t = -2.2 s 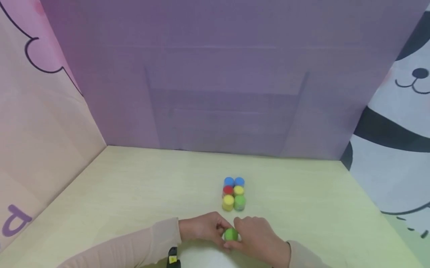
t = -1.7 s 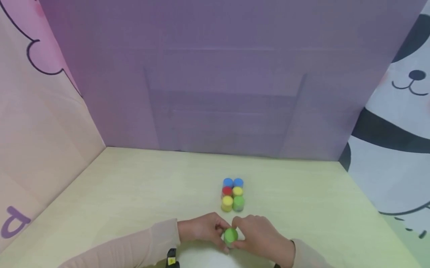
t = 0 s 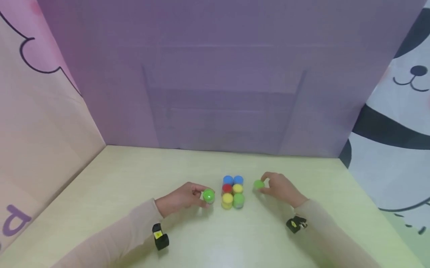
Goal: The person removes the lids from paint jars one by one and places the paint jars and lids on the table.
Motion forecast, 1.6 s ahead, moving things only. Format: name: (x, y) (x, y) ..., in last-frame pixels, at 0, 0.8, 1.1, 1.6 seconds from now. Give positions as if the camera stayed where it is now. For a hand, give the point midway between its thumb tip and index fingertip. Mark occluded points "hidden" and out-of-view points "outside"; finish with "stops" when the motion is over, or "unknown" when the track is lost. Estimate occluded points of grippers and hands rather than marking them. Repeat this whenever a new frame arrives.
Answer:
green paint jar: (209, 197) (203, 182) (202, 180) (199, 176)
left hand: (213, 199) (207, 185) (205, 183) (202, 178)
right hand: (261, 186) (259, 184) (259, 184) (246, 199)

